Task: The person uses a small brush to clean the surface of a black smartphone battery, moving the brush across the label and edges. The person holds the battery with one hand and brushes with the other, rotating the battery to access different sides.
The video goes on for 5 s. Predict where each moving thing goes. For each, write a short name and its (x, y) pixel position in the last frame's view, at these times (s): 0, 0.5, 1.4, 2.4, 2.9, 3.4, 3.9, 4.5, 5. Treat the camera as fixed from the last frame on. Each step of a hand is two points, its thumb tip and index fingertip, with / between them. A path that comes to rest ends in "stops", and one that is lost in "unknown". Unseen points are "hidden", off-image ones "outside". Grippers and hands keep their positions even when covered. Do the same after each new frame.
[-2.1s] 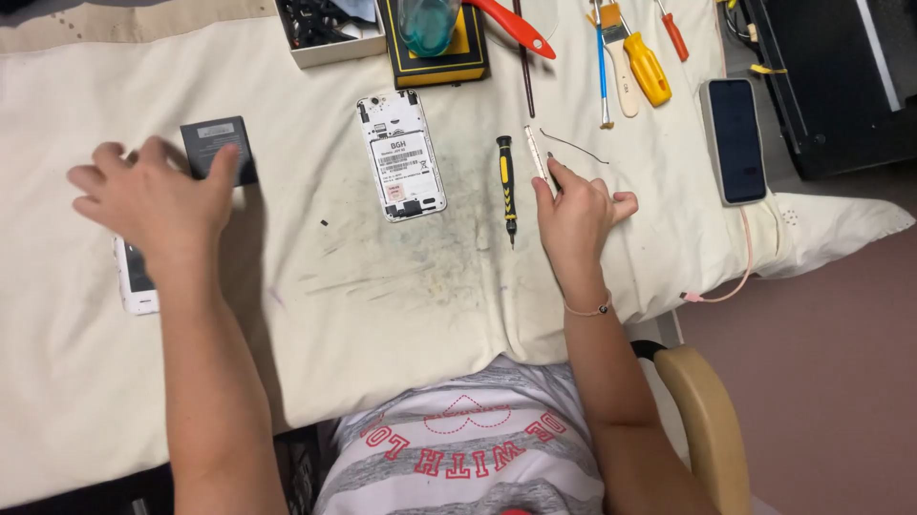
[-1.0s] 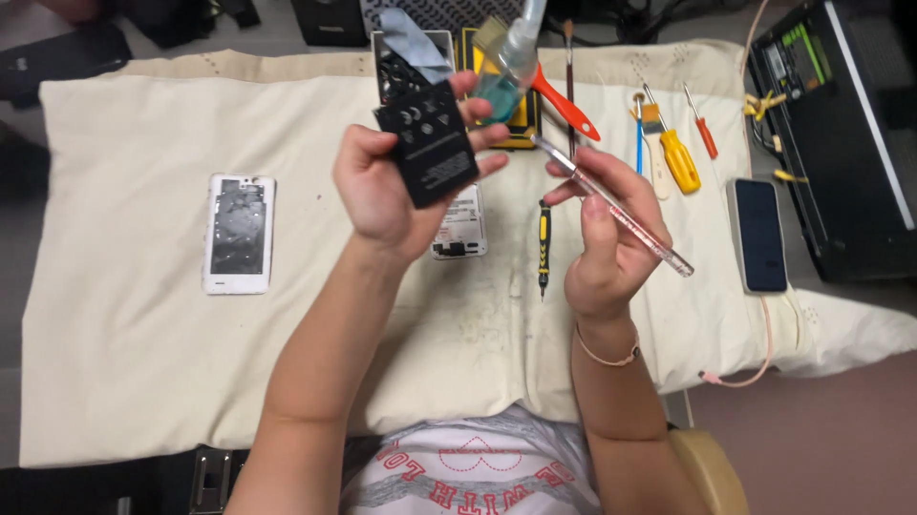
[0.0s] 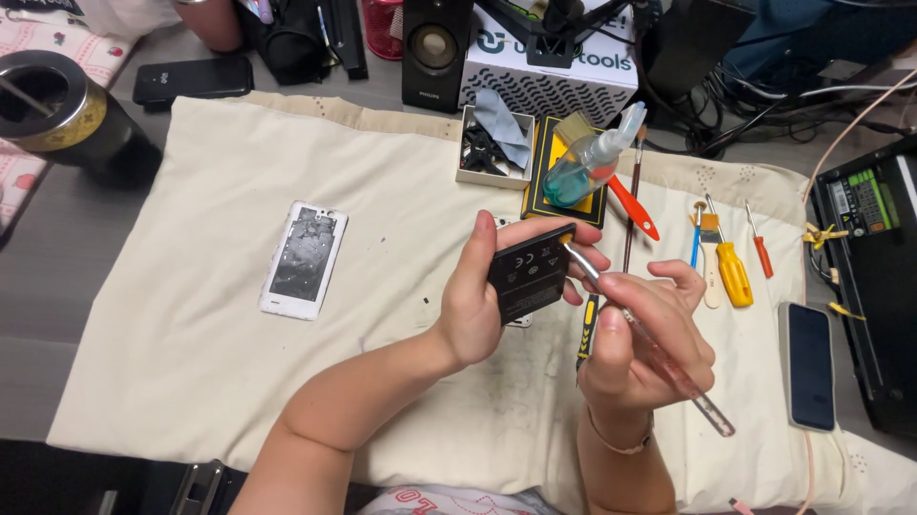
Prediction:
small brush with clear pink handle: (648, 338) (663, 340) (639, 344) (608, 351) (605, 355) (614, 351) (618, 344) (635, 329) (645, 327)
left hand: (487, 210)/(598, 239) (518, 213)/(603, 242) (529, 234)/(602, 235) (542, 235)/(598, 236) (535, 229)/(592, 232) (531, 229)/(591, 231) (528, 222)/(589, 232) (485, 213)/(578, 223) (488, 218)/(576, 225)
right hand: (615, 308)/(605, 287) (632, 307)/(621, 289) (605, 312)/(588, 295) (577, 320)/(558, 302) (569, 323)/(549, 310) (572, 321)/(554, 311) (582, 316)/(561, 304) (603, 302)/(582, 287) (611, 299)/(592, 285)

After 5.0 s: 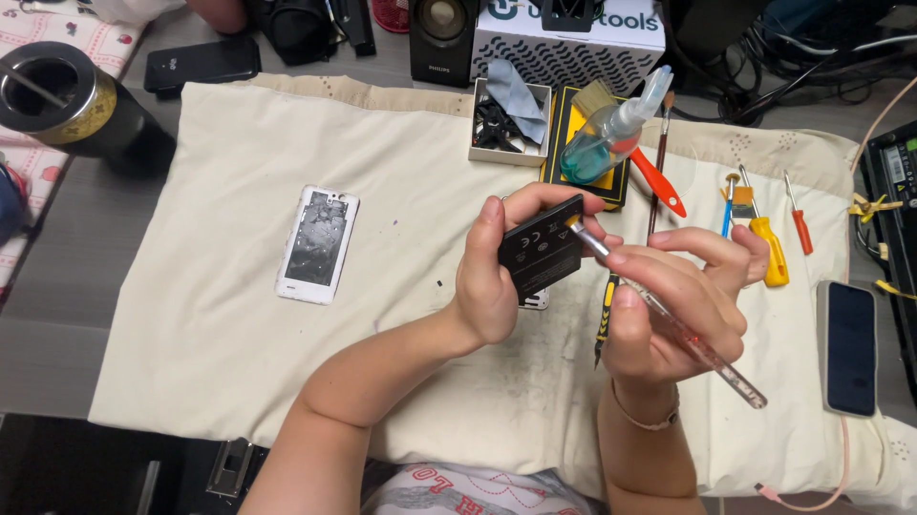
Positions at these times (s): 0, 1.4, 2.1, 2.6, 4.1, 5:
black smartphone battery: (542, 249) (531, 242) (535, 238) (539, 238) (533, 232) (531, 231)
small brush with clear pink handle: (666, 313) (652, 320) (648, 314) (632, 335) (645, 335) (671, 316)
left hand: (495, 198)/(591, 204) (466, 188)/(577, 201) (487, 195)/(579, 196) (502, 199)/(581, 196) (497, 197)/(574, 187) (492, 193)/(574, 190)
right hand: (628, 284)/(609, 268) (612, 292)/(589, 279) (607, 288)/(587, 278) (590, 308)/(566, 297) (602, 300)/(576, 296) (622, 286)/(600, 282)

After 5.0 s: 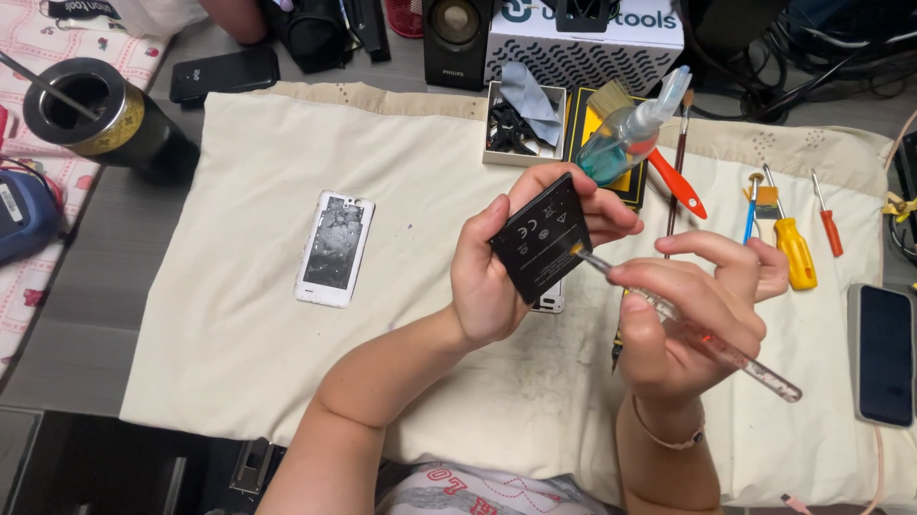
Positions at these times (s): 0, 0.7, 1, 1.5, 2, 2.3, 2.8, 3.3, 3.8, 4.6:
black smartphone battery: (542, 237) (539, 237) (538, 235) (537, 233) (537, 230) (540, 229) (532, 226) stops
small brush with clear pink handle: (686, 323) (691, 319) (678, 319) (655, 338) (633, 354) (641, 348) (641, 346) (650, 333) (646, 336) (704, 319)
left hand: (501, 200)/(585, 196) (500, 197)/(580, 196) (498, 198)/(581, 194) (499, 194)/(579, 190) (499, 192)/(577, 185) (501, 191)/(579, 184) (490, 188)/(571, 181) (476, 188)/(560, 179) (481, 188)/(566, 181) (480, 177)/(580, 185)
right hand: (635, 292)/(613, 288) (643, 285)/(625, 277) (631, 287)/(614, 269) (609, 308)/(589, 300) (593, 319)/(566, 323) (601, 311)/(573, 309) (599, 311)/(574, 312) (604, 302)/(586, 300) (602, 306)/(580, 301) (653, 287)/(639, 284)

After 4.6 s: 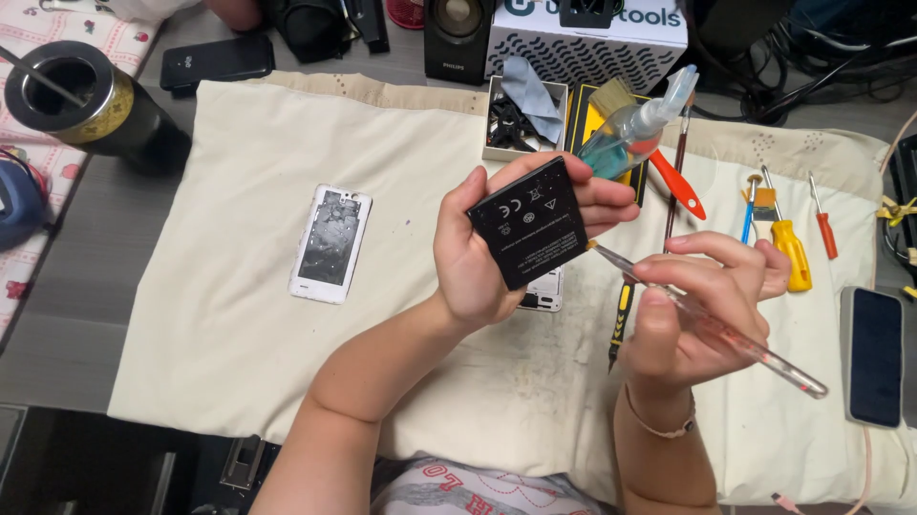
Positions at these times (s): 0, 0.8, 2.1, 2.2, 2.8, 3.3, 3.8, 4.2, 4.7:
black smartphone battery: (529, 223) (532, 240) (539, 248) (540, 249) (514, 218) (524, 207) (497, 206) (505, 211) (513, 215)
small brush with clear pink handle: (706, 318) (745, 360) (751, 367) (758, 372) (576, 310) (702, 331) (633, 304) (641, 311) (651, 314)
left hand: (484, 170)/(585, 180) (528, 180)/(520, 226) (544, 192)/(522, 240) (545, 194)/(517, 240) (503, 171)/(523, 131) (465, 162)/(574, 154) (407, 173)/(548, 156) (422, 175)/(557, 162) (435, 178)/(567, 171)
right hand: (656, 285)/(641, 282) (665, 326)/(635, 305) (664, 330)/(637, 307) (676, 337)/(647, 314) (537, 270)/(532, 273) (685, 298)/(651, 239) (586, 262)/(579, 254) (596, 266)/(585, 259) (599, 275)/(588, 267)

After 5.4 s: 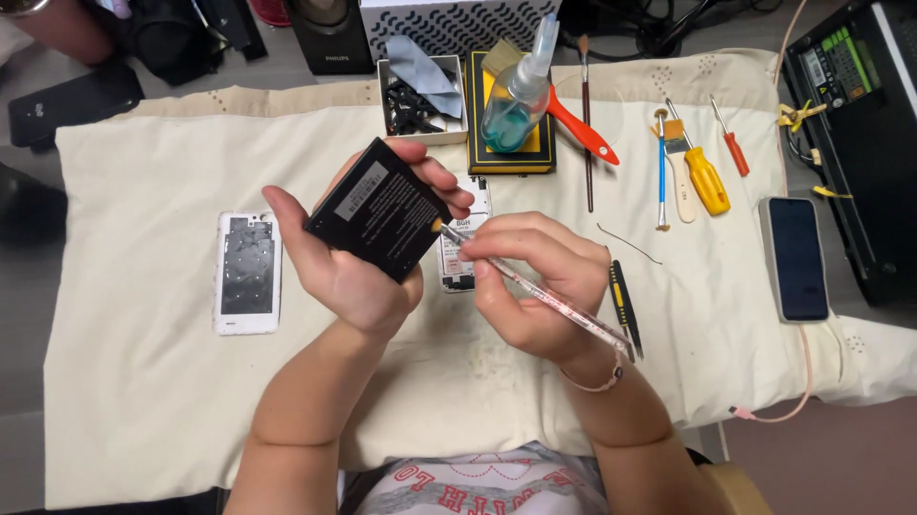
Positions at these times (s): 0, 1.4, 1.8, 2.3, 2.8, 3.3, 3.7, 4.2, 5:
black smartphone battery: (378, 210) (386, 208) (381, 205) (388, 207) (397, 207) (392, 212) (398, 214) stops
small brush with clear pink handle: (533, 290) (512, 317) (507, 314) (506, 319) (514, 322) (512, 327) (535, 317) (530, 310) (536, 310)
left hand: (269, 194)/(419, 159) (328, 179)/(432, 157) (328, 176)/(423, 153) (338, 181)/(428, 157) (354, 181)/(440, 163) (297, 186)/(443, 171) (348, 196)/(442, 167) (345, 199)/(442, 170) (354, 201)/(449, 172)
right hand: (484, 252)/(468, 251) (458, 289)/(442, 286) (456, 281)/(439, 278) (455, 285)/(439, 285) (459, 285)/(448, 280) (457, 293)/(453, 290) (479, 280)/(479, 279) stops

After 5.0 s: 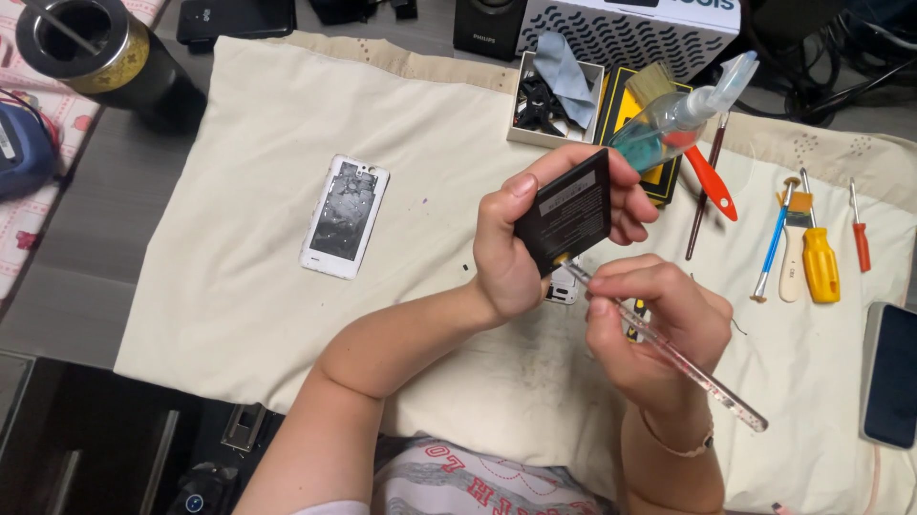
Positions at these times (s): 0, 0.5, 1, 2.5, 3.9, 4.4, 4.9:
black smartphone battery: (565, 212) (564, 214) (568, 216) (579, 228) (584, 221) stops
small brush with clear pink handle: (661, 343) (661, 346) (671, 337) (691, 328) (653, 341) (646, 345) (647, 352)
left hand: (532, 183)/(627, 182) (530, 187)/(628, 185) (532, 186)/(629, 183) (546, 196)/(638, 202) (555, 202)/(632, 188) (558, 199)/(634, 188) (561, 206)/(635, 199)
right hand: (600, 291)/(600, 293) (602, 292)/(610, 300) (613, 285)/(614, 282) (644, 271)/(643, 269) (597, 290)/(596, 287) (597, 291)/(590, 286) (595, 296)/(592, 294)

